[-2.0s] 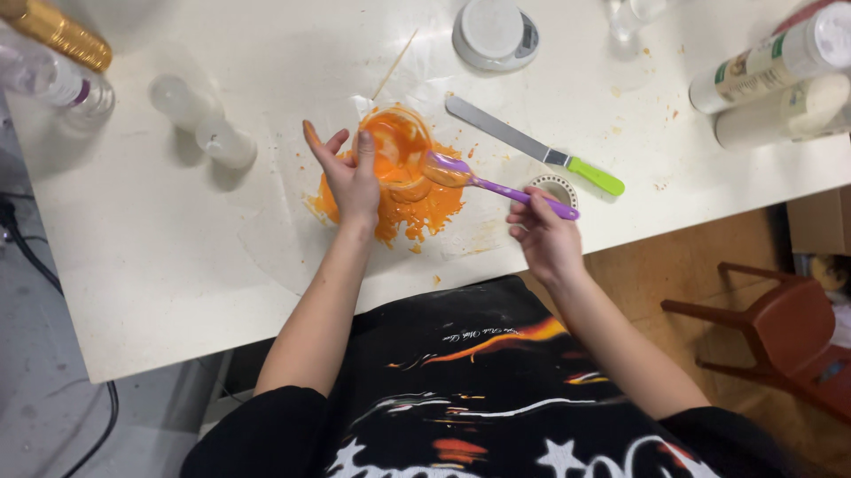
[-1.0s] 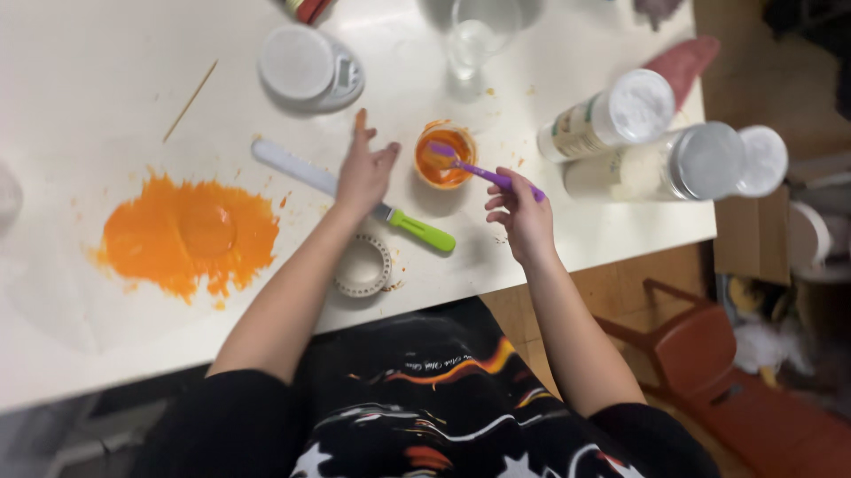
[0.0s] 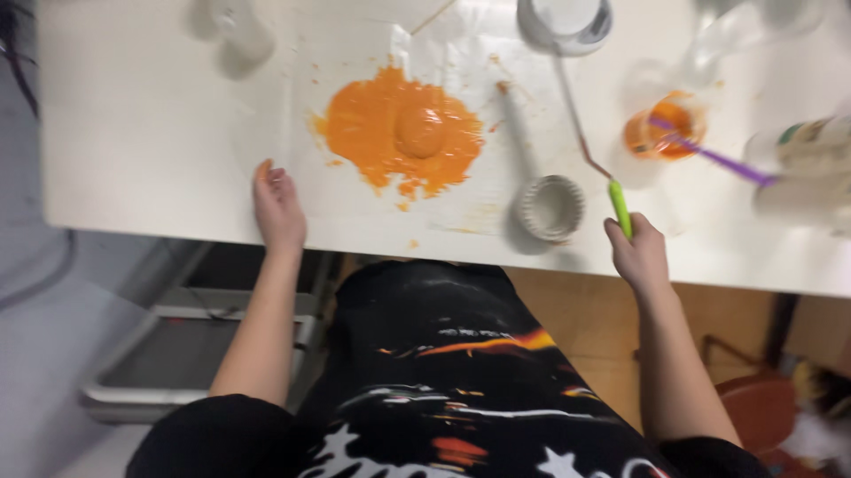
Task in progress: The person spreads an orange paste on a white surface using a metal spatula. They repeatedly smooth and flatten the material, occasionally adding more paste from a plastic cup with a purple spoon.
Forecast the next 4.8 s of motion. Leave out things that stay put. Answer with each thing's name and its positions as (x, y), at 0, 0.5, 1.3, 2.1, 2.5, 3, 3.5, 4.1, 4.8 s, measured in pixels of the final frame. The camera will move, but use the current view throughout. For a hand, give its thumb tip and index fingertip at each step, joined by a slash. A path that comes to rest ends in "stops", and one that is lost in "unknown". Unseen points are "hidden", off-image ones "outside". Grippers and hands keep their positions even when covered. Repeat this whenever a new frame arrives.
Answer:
metal spatula with green handle: (588, 153) (447, 188) (329, 187) (347, 178) (430, 167) (386, 169) (328, 172) (409, 186) (450, 179)
left hand: (287, 176)/(271, 157) (267, 174)/(249, 143) stops
right hand: (607, 224)/(615, 229) (446, 260)/(471, 236) (354, 264)/(367, 232) (353, 247)/(373, 233) (419, 231)/(437, 226) (385, 243)/(404, 232) (326, 245)/(343, 235) (383, 242)/(402, 237) (438, 247)/(453, 240)

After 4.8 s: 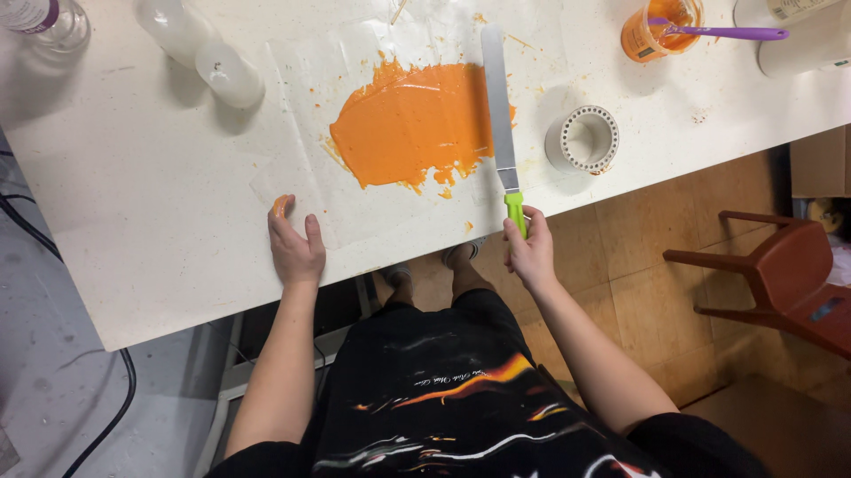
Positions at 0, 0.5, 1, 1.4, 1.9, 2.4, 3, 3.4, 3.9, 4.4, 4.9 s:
metal spatula with green handle: (504, 143) (519, 124) (529, 176) (525, 152) (510, 159) (477, 164) (405, 202) (459, 166) (386, 229) (386, 196) (383, 191)
right hand: (505, 216)/(513, 205) (518, 178)/(526, 172) (539, 236)/(544, 229) (530, 208)/(533, 200) (522, 217)/(527, 203) (501, 221)/(504, 202) (447, 249)/(449, 228) (478, 223)/(485, 206) (435, 273)/(434, 251) (414, 258)/(418, 245) (389, 256)/(392, 252)

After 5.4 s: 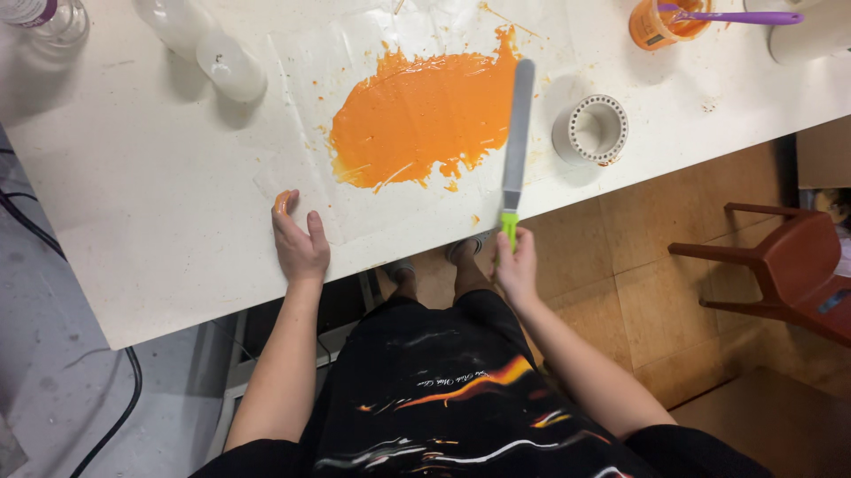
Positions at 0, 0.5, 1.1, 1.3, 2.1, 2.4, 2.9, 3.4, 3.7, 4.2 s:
metal spatula with green handle: (513, 169) (395, 172) (497, 120) (526, 114) (537, 137) (552, 135) (538, 147) (497, 190) (531, 139) (460, 195)
right hand: (498, 224)/(502, 224) (419, 233)/(426, 221) (497, 178)/(501, 177) (518, 174)/(522, 173) (529, 194)/(534, 193) (540, 202)/(545, 200) (528, 209)/(537, 198) (529, 245)/(533, 228) (546, 196)/(552, 180) (518, 226)/(511, 208)

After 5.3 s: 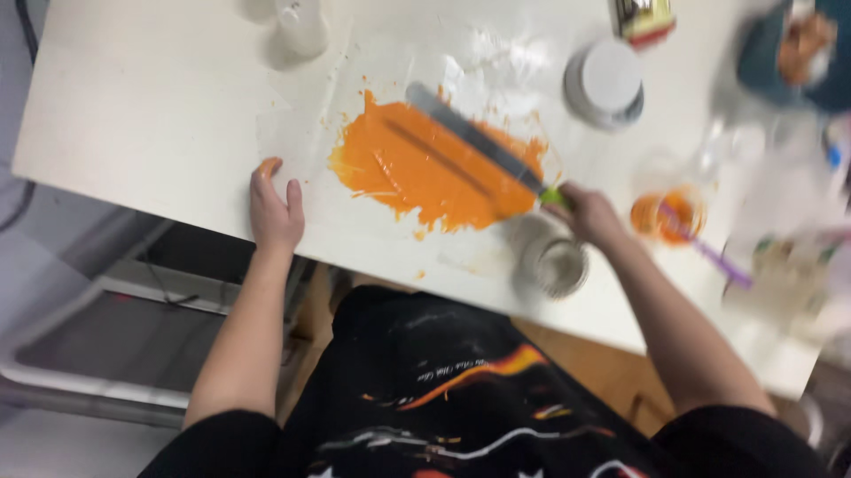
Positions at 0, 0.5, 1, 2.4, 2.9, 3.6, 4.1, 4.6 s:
metal spatula with green handle: (509, 163) (485, 163) (505, 120) (454, 173) (452, 221) (480, 187) (452, 163) (429, 210)
left hand: (298, 177)/(274, 151) (339, 190)/(309, 174) (342, 190)/(310, 176) (340, 192)/(308, 181) (337, 193)/(305, 180) (314, 191)/(288, 177) (324, 193)/(291, 182) (324, 195)/(291, 182)
right hand: (540, 205)/(554, 193) (529, 193)/(540, 184) (546, 157)/(556, 150) (506, 192)/(514, 185) (503, 227)/(510, 216) (526, 220)/(539, 211) (498, 194)/(494, 173) (477, 231)/(469, 212)

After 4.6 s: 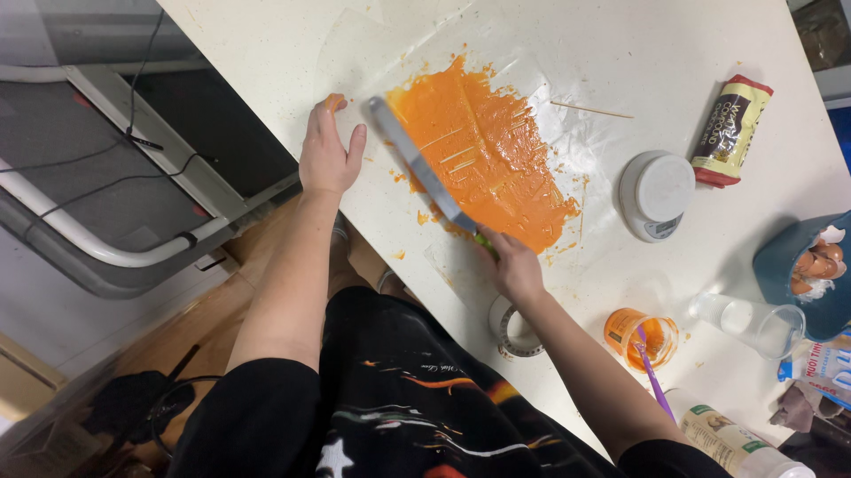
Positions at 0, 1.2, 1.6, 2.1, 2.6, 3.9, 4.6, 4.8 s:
metal spatula with green handle: (445, 202) (483, 210) (498, 191) (475, 227) (465, 223) (486, 194) (550, 139) (512, 153)
right hand: (476, 247)/(480, 227) (521, 256)/(522, 234) (524, 242)/(529, 223) (517, 263)/(515, 241) (504, 265)/(507, 241) (508, 241)/(516, 221) (561, 197)/(577, 177) (539, 204)/(550, 182)

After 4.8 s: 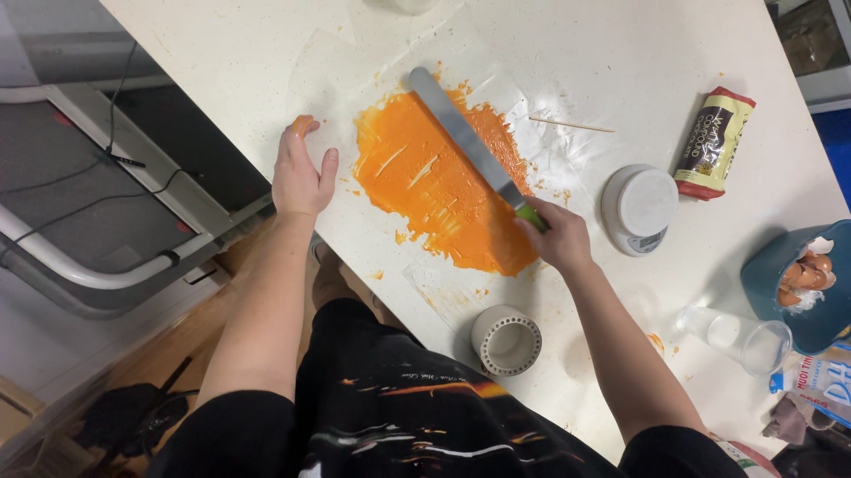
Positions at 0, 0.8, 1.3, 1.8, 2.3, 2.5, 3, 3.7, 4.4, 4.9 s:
metal spatula with green handle: (491, 170) (492, 196) (539, 158) (545, 173) (514, 161) (492, 151) (470, 157) (446, 267) (457, 245) (453, 257)
left hand: (334, 149)/(310, 111) (332, 151)/(308, 114) (333, 150)/(308, 114) (335, 146)/(310, 110) (326, 143)/(308, 108) (340, 143)/(331, 116) (452, 151)/(469, 191) (461, 89)/(481, 159) (481, 134)/(459, 141) (456, 109)/(462, 105)
right hand: (518, 222)/(530, 200) (519, 245)/(528, 222) (553, 218)/(567, 198) (559, 234)/(575, 214) (528, 217)/(536, 202) (505, 205)/(516, 191) (459, 221)/(478, 210) (428, 337)/(454, 320) (425, 303)/(451, 294) (422, 310)/(444, 304)

